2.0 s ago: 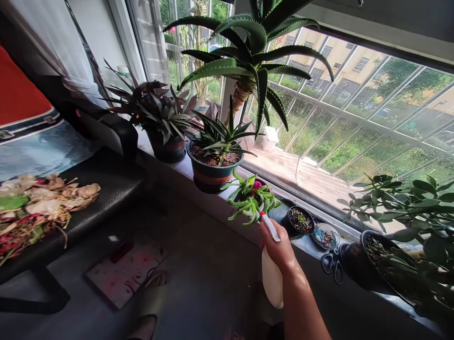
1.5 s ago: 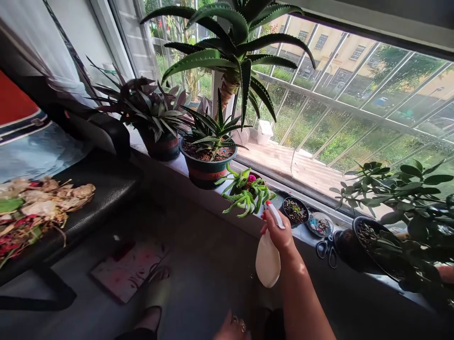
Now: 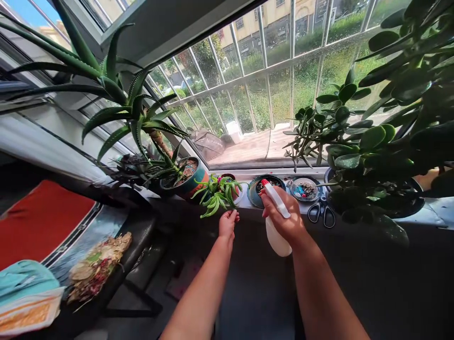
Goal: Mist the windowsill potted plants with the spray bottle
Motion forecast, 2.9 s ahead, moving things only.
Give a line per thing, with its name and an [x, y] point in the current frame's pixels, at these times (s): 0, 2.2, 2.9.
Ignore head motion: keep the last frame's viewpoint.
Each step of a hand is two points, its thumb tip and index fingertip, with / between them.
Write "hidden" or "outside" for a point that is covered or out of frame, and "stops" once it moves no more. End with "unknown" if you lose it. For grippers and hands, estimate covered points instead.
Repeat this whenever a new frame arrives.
left hand: [238, 208]/[235, 212] outside unknown

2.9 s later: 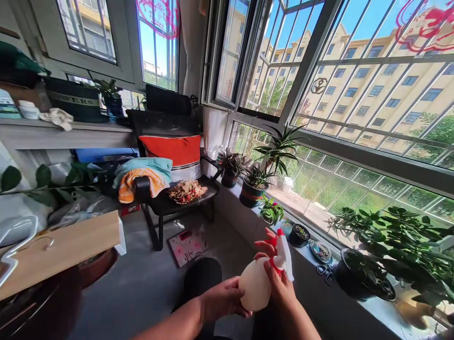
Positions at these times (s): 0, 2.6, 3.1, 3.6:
white spray bottle with red nozzle: [261, 278] [245, 287] [238, 292] [232, 280]
right hand: [267, 260]/[265, 237] [235, 297]/[236, 271] [236, 301]/[231, 274] [249, 299]/[251, 263]

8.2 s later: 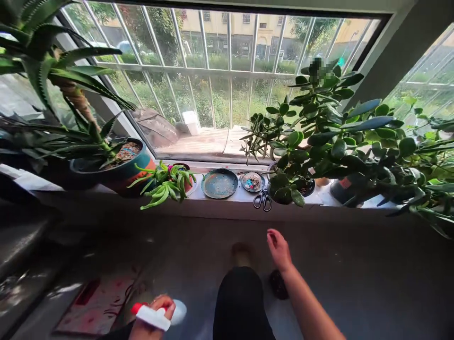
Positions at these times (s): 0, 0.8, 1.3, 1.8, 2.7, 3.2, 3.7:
white spray bottle with red nozzle: [160, 315] [168, 301] stops
left hand: [176, 303]/[172, 314] [180, 291]/[176, 303] stops
right hand: [269, 237]/[267, 232] [247, 187]/[250, 187] [248, 190]/[250, 190] stops

